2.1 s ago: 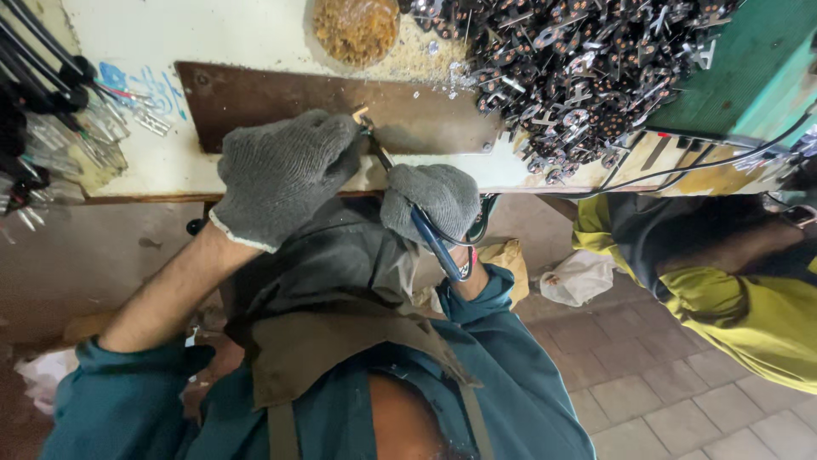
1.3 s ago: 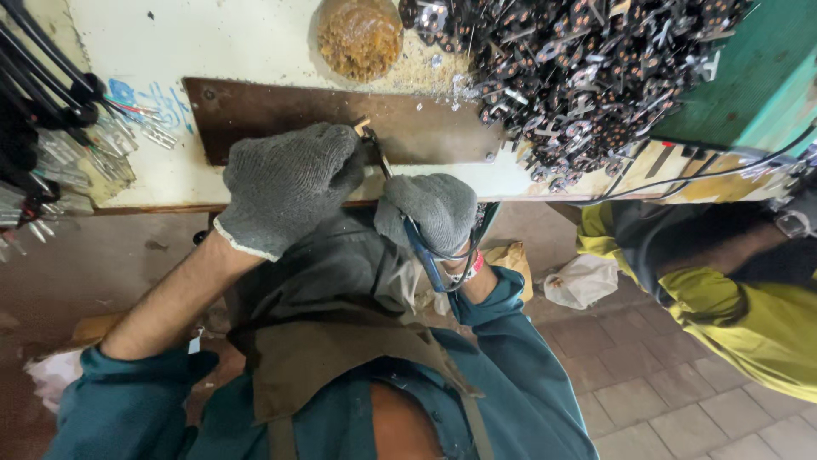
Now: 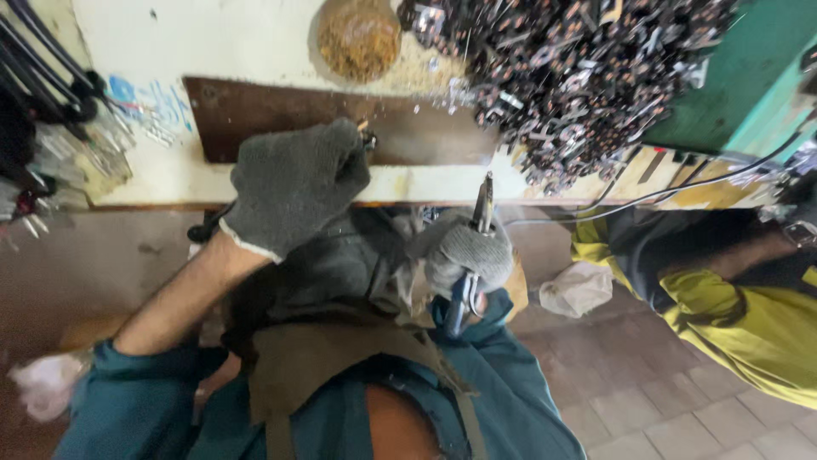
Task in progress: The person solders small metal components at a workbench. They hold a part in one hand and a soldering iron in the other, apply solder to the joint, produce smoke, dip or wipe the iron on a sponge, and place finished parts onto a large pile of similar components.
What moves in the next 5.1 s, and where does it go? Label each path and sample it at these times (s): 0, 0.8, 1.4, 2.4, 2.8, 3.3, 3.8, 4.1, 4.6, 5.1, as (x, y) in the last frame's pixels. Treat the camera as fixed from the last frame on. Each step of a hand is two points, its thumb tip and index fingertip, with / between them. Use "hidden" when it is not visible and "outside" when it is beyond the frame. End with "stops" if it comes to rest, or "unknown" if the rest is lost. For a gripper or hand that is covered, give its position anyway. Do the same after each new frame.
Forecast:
blue-handled soldering iron: (472, 262) (410, 210) (430, 202) (465, 207) (431, 219) (415, 196) (408, 199) (410, 195) (411, 193) (416, 224)
black cable with red and green wires: (294, 183) (308, 183) (307, 176) (227, 67) (270, 174) (302, 172) (298, 172) (295, 173) stops
round black contact plate with metal tab: (366, 137) (371, 149) (352, 122) (320, 108) (303, 102) (358, 149) stops
left hand: (362, 158)/(346, 158) (349, 171)/(343, 148) (343, 182)/(342, 171) (283, 71)/(279, 75) (324, 175)/(317, 170) (339, 166)/(337, 142) (347, 171)/(346, 151) (346, 156)/(340, 145) (344, 165)/(346, 132) (341, 169)/(336, 142)
right hand: (441, 234)/(436, 229) (361, 190)/(387, 168) (373, 184)/(385, 168) (416, 177)/(450, 172) (381, 173)/(394, 151) (370, 154)/(392, 145) (361, 171)/(377, 142) (360, 167)/(369, 139) (363, 179)/(397, 149) (386, 203)/(394, 189)

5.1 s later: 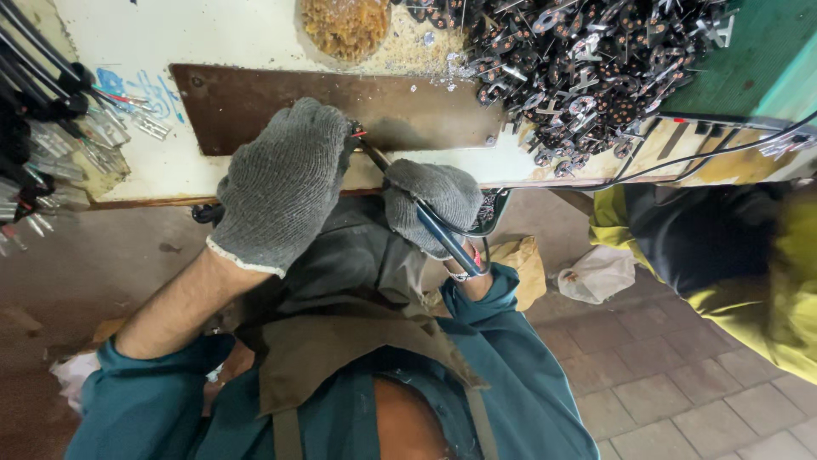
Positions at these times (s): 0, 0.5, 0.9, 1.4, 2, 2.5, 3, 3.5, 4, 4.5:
blue-handled soldering iron: (423, 211) (402, 233) (408, 235) (413, 217) (418, 221) (416, 212) (406, 220) (480, 203) (480, 156) (476, 102)
black cable with red and green wires: (291, 164) (291, 171) (289, 175) (287, 170) (288, 171) (286, 174) (287, 174) (284, 173) (264, 167) (263, 159)
round black contact plate with metal tab: (356, 130) (356, 137) (352, 139) (353, 129) (356, 133) (353, 133) (355, 139) (355, 131) (333, 121) (332, 113)
left hand: (341, 156)/(335, 128) (341, 169)/(335, 145) (354, 167)/(334, 159) (345, 154)/(333, 147) (346, 156)/(335, 150) (348, 155)/(342, 143) (343, 154)/(333, 147) (344, 148)/(332, 143) (323, 141)/(310, 137) (324, 133)/(313, 127)
right hand: (392, 190)/(399, 176) (389, 214)/(379, 198) (394, 220)/(382, 200) (382, 190)/(387, 180) (396, 191)/(398, 205) (395, 177)/(394, 178) (382, 201)/(382, 183) (464, 183)/(479, 157) (445, 90)/(473, 69) (441, 34)/(473, 15)

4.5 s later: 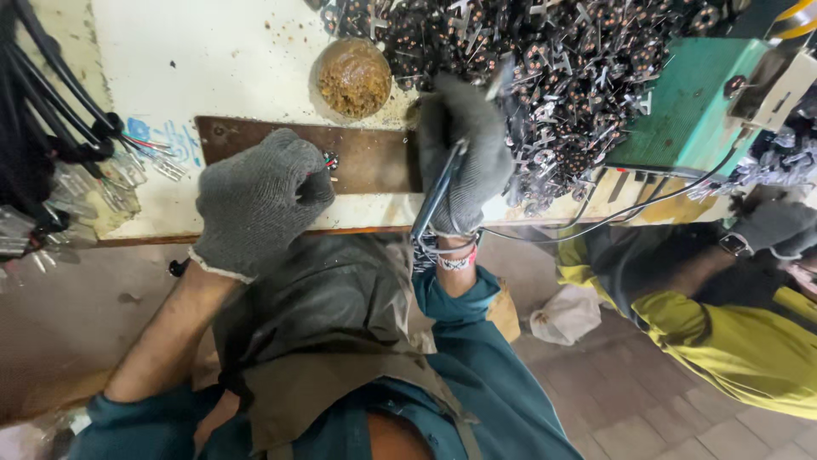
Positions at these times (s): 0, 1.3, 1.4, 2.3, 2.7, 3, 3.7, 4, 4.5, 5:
blue-handled soldering iron: (457, 156) (430, 219) (464, 225) (452, 263) (397, 251) (393, 251) (441, 242) (435, 235) (418, 234) (423, 229)
black cable with red and green wires: (266, 202) (266, 202) (267, 203) (288, 215) (287, 220) (290, 216) (274, 161) hidden hidden hidden
round black contact plate with metal tab: (331, 162) (331, 163) (329, 161) (354, 181) (362, 176) (368, 172) (384, 163) hidden hidden hidden
left hand: (322, 179)/(313, 175) (319, 167)/(309, 173) (322, 171)/(309, 176) (344, 194)/(342, 190) (355, 207)/(344, 190) (354, 204)/(351, 185) (308, 192)/(310, 162) (441, 58)/(471, 16) (40, 136)/outside (11, 93)/outside
right hand: (427, 101)/(454, 89) (390, 192)/(398, 178) (419, 202)/(435, 185) (418, 229)/(408, 226) (372, 230)/(368, 215) (373, 224)/(367, 206) (396, 200)/(407, 194) (396, 205)/(404, 199) (394, 204)/(394, 202) (395, 199)/(404, 188)

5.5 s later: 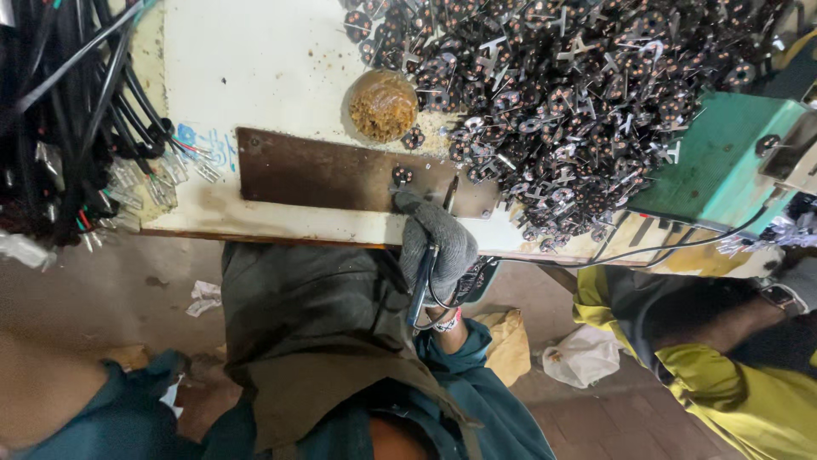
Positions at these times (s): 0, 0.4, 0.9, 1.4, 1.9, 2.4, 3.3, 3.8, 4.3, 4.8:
blue-handled soldering iron: (431, 253) (441, 254) (379, 285) (401, 269) (427, 292) (505, 286) (444, 269) (437, 254) (448, 264) (447, 247)
black cable with red and green wires: (38, 92) (75, 145) (154, 132) (195, 157) (334, 232) (314, 256) (318, 252) (315, 255) (331, 255) (335, 244)
left hand: (78, 121)/(53, 92) (79, 179)/(69, 152) (175, 179)/(210, 162) (229, 169)/(257, 147) (370, 252)/(381, 241) (361, 252)/(359, 244) (360, 259)/(357, 238) (357, 257)/(356, 244) (369, 250)/(370, 246) (370, 241)/(366, 236)
right hand: (414, 218)/(422, 210) (424, 222)/(432, 215) (343, 288)/(358, 258) (359, 270)/(379, 245) (396, 272)/(415, 246) (449, 239)/(433, 228) (396, 249)/(412, 230) (379, 257)/(426, 224) (399, 244)/(447, 220) (395, 237)/(435, 210)

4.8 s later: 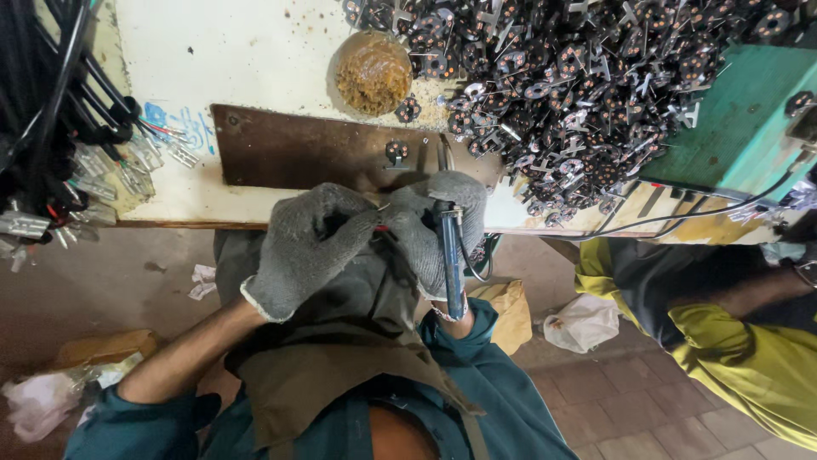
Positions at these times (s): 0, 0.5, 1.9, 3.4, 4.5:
blue-handled soldering iron: (448, 224) (450, 225) (447, 218) (422, 257) (433, 247)
black cable with red and green wires: (329, 225) (286, 163) (325, 217) (289, 218) (287, 214)
round black contact plate with metal tab: (396, 152) (396, 152) (396, 152) (375, 161) (378, 162)
left hand: (366, 221)/(362, 215) (345, 139)/(329, 134) (367, 219)/(363, 212) (373, 193)/(358, 189) (374, 186)/(365, 176)
right hand: (392, 215)/(434, 185) (412, 193)/(446, 185) (389, 213)/(431, 179) (399, 239)/(408, 221) (409, 237)/(417, 214)

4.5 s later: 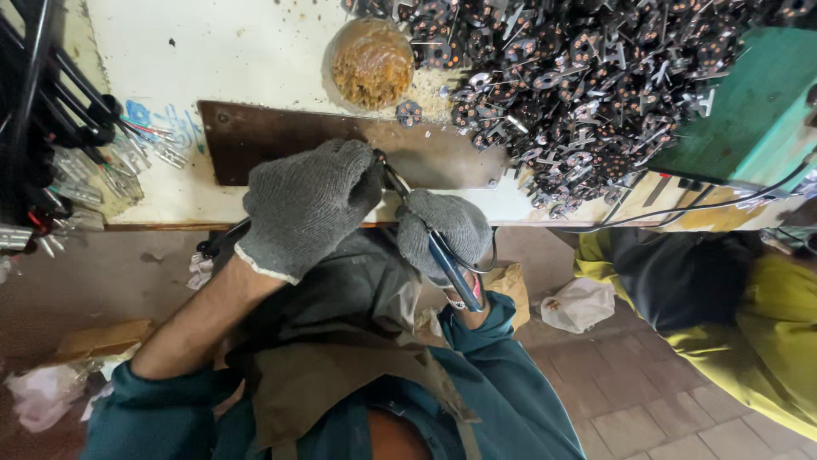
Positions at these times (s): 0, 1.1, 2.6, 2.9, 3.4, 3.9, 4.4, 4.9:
blue-handled soldering iron: (434, 239) (421, 256) (429, 213) (464, 220) (413, 216) (435, 204) (445, 210) (459, 234)
black cable with red and green wires: (283, 211) (287, 211) (297, 210) (314, 203) (299, 199) (310, 190) (324, 190) (257, 140)
round black contact plate with metal tab: (378, 157) (375, 168) hidden (383, 152) (360, 147) (359, 137) (368, 157) (286, 80)
left hand: (374, 179)/(364, 169) (372, 190)/(359, 188) (386, 195)/(366, 178) (386, 174)/(376, 157) (350, 186)/(351, 163) (355, 188)/(351, 173) (358, 197)/(358, 184) (313, 138)/(303, 127)
right hand: (410, 228)/(418, 205) (395, 233)/(399, 213) (395, 182)/(434, 170) (426, 197)/(460, 185) (364, 197)/(387, 181) (383, 186)/(428, 166) (388, 193)/(439, 169) (421, 203)/(427, 203)

